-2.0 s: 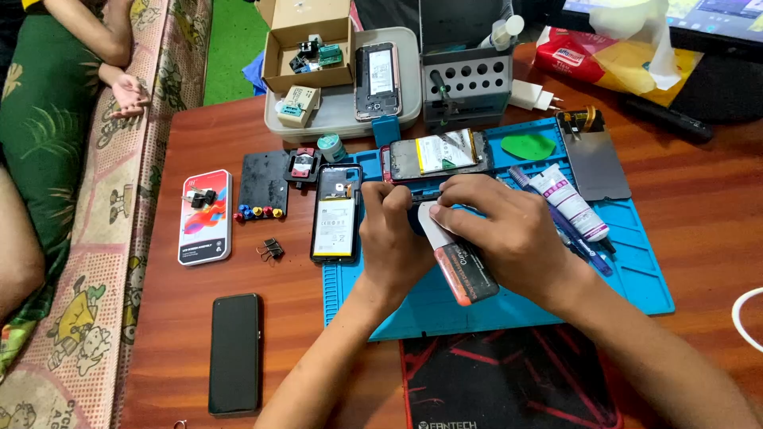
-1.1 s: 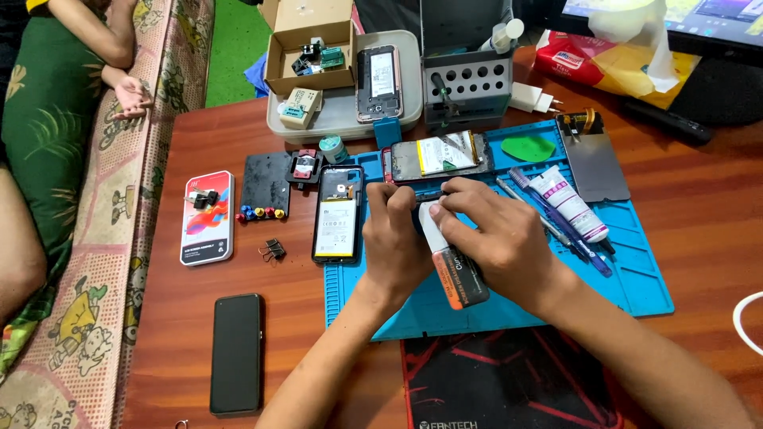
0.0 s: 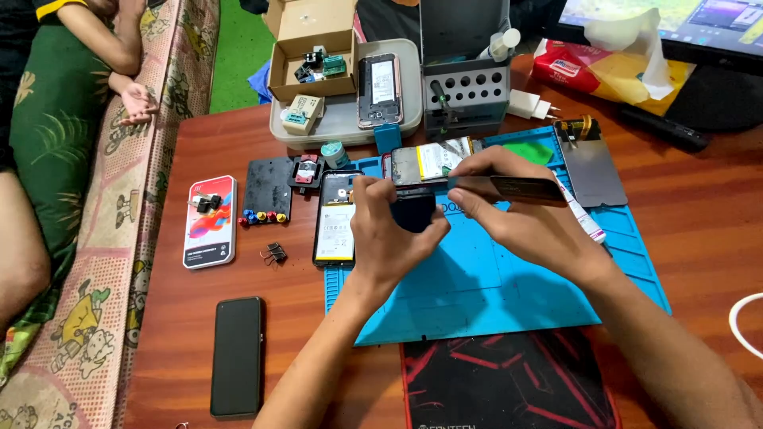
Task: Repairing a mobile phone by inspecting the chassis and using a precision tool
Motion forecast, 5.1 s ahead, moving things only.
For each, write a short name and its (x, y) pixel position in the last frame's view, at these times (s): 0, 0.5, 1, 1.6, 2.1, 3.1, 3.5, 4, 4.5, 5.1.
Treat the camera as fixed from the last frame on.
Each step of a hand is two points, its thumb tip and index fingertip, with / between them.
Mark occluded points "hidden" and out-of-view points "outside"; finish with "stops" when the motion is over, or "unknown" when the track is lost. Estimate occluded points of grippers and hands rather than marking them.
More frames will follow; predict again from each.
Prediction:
black phone screen panel: (412, 212) (414, 219) (413, 217) (417, 216) (418, 225) (408, 217) (404, 218) (420, 223) stops
black and orange pry card: (507, 189) (479, 197) (482, 210) (479, 207) (464, 226) (458, 247) (450, 245) (461, 269) stops
left hand: (436, 213)/(394, 199) (427, 199)/(382, 190) (430, 202)/(387, 185) (427, 203)/(400, 183) (404, 204)/(405, 184) (418, 228)/(393, 182) (415, 228)/(385, 191) (428, 235)/(417, 206) (427, 228)/(420, 211) (427, 223)/(418, 207)
right hand: (456, 185)/(455, 170) (439, 188)/(436, 185) (441, 188)/(437, 193) (441, 186)/(434, 185) (430, 204)/(425, 203) (426, 215)/(423, 209) (423, 217)/(426, 219) (424, 227)/(433, 231) (431, 224)/(436, 224) (427, 226)/(432, 222)

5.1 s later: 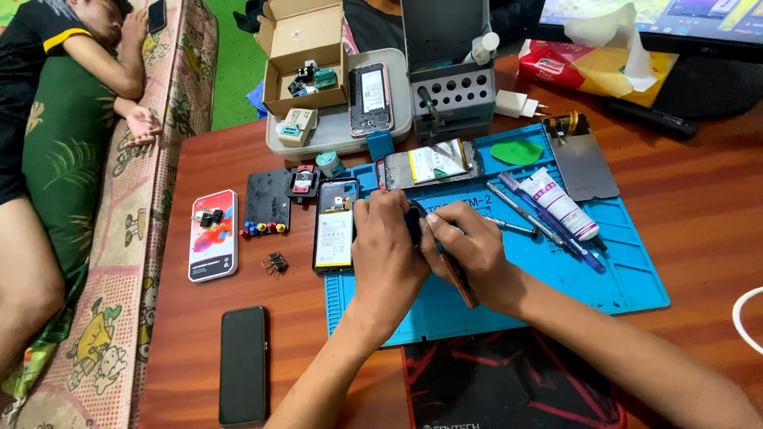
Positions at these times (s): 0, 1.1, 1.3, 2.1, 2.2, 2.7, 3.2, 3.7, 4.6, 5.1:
black and orange pry card: (452, 265) (454, 255) (455, 251) (452, 219) (452, 218) (459, 245) (451, 249) (456, 236) (462, 205) (458, 187)
left hand: (418, 225)/(407, 209) (417, 216)/(404, 208) (417, 219)/(402, 208) (418, 227)/(394, 198) (421, 228)/(395, 197) (416, 230)/(395, 200) (414, 226)/(400, 203) (417, 225)/(398, 198) (423, 226)/(392, 197) (428, 227)/(389, 187)
right hand: (417, 227)/(421, 223) (419, 220)/(422, 227) (421, 215)/(424, 222) (423, 204)/(424, 216) (423, 201)/(424, 216) (421, 212)/(425, 222) (417, 217)/(426, 228) (422, 203)/(422, 214) (419, 205)/(426, 207) (431, 192)/(426, 193)

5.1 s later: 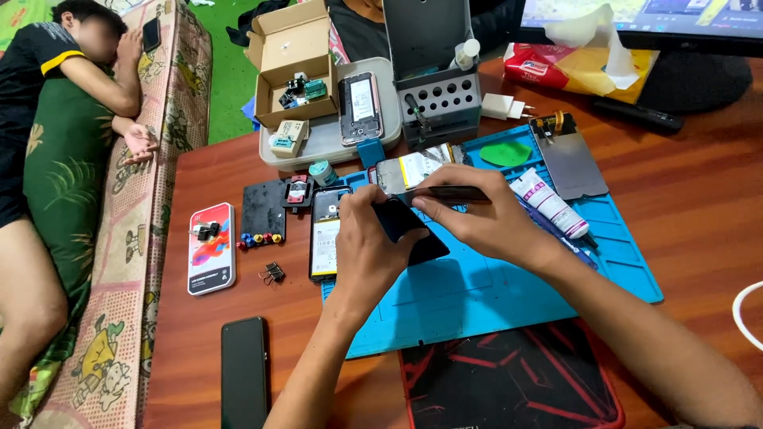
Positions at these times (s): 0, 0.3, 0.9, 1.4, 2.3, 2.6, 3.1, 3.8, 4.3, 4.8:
black phone screen panel: (408, 231) (408, 230) (399, 238) (408, 232) (407, 238) (406, 240) (407, 240) (411, 247) stops
black and orange pry card: (445, 193) (439, 191) (452, 177) (460, 171) (455, 163) (454, 161) (453, 160) (444, 163) (440, 167) (435, 165)
left hand: (421, 233)/(379, 195) (426, 231)/(382, 189) (370, 202)/(396, 195) (374, 189)/(419, 187) (374, 192)/(425, 195) (377, 194)/(424, 195) (376, 194)/(424, 196) (386, 199)/(435, 208) (395, 200)/(442, 210) (395, 201)/(442, 209)
right hand: (419, 198)/(414, 200) (418, 197)/(415, 194) (421, 187)/(424, 181) (430, 180)/(434, 185) (436, 175)/(441, 169) (434, 173)/(442, 164) (435, 174)/(441, 167) (428, 177)/(436, 174) (421, 181)/(430, 172) (415, 176)/(424, 171)

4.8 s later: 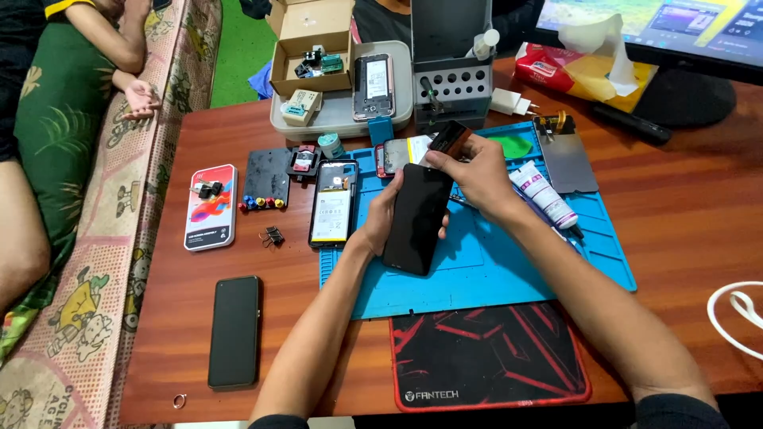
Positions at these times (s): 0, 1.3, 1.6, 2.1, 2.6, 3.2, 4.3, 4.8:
black and orange pry card: (445, 143) (433, 146) (432, 149) (430, 152) (428, 152) (429, 143) (422, 152) (421, 155)
right hand: (425, 151)/(434, 148) (415, 160)/(426, 158) (416, 161)/(428, 162) (412, 159)/(426, 161) (413, 161)/(424, 161) (415, 154)/(425, 155) (416, 165)/(425, 165) (411, 162)/(420, 162)

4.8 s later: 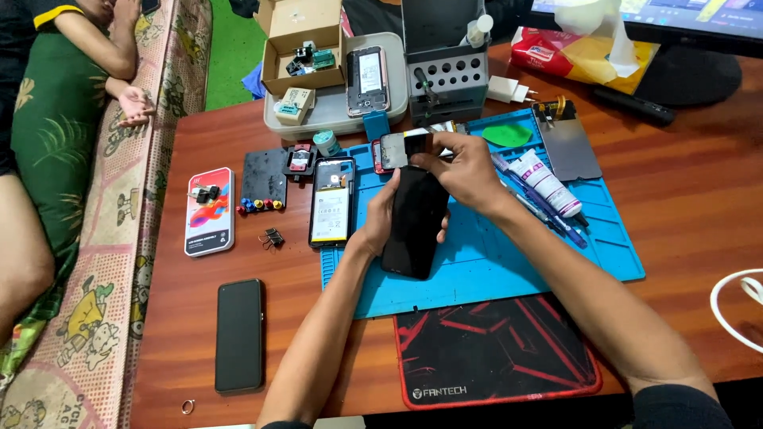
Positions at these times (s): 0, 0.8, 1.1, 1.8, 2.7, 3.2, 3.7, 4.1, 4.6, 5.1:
black phone screen panel: (415, 223) (419, 225) (419, 224) (417, 223) (416, 224) (416, 222) (416, 222) (416, 210) (418, 178) (427, 195)
black and orange pry card: (418, 149) (415, 152) (419, 140) (410, 143) (409, 146) (412, 136) (408, 143) (436, 128) (489, 136) (502, 163)
left hand: (407, 174)/(444, 182) (415, 176)/(450, 185) (416, 181)/(450, 188) (417, 175)/(451, 189) (416, 178)/(445, 193) (417, 175)/(448, 190) (421, 172)/(451, 189) (417, 173)/(438, 176) (419, 167)/(445, 165) (415, 178)/(445, 189)
right hand: (408, 156)/(418, 156) (412, 164)/(418, 159) (424, 162)/(428, 158) (415, 164)/(419, 161) (413, 157)/(416, 151) (416, 144)/(416, 137) (410, 155)/(410, 149) (434, 153)/(438, 146) (462, 148)/(449, 145) (476, 166)/(459, 166)

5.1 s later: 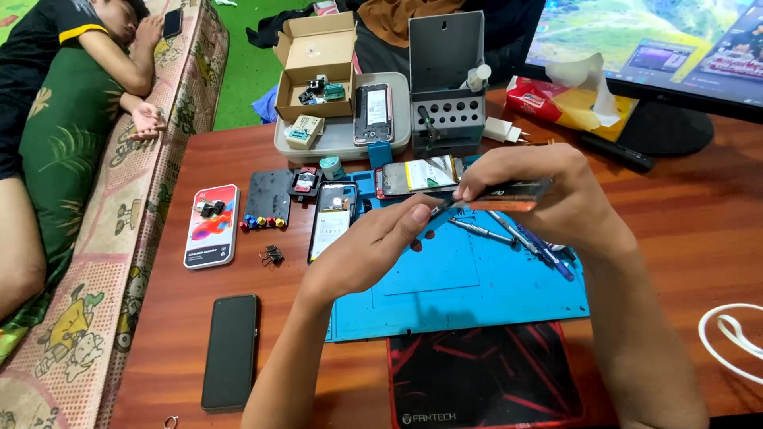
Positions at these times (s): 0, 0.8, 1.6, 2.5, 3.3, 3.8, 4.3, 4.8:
black phone screen panel: (432, 222) (423, 233) (400, 150) (330, 176) (347, 178) (361, 182) stops
black and orange pry card: (501, 197) (486, 198) (514, 110) (435, 198) (428, 190) (436, 178) (440, 175) (441, 173)
left hand: (422, 205)/(447, 218) (429, 203)/(442, 202) (323, 153)/(337, 130) (272, 154)/(330, 118) (294, 144)/(364, 129) (309, 146)/(384, 137) (309, 146)/(387, 138) (315, 146)/(390, 137)
right hand: (477, 198)/(462, 197) (450, 208)/(445, 206) (477, 148)/(490, 120) (394, 219)/(410, 249) (405, 207)/(400, 215) (407, 196)/(430, 237) (410, 195)/(409, 212) (413, 191)/(404, 196)

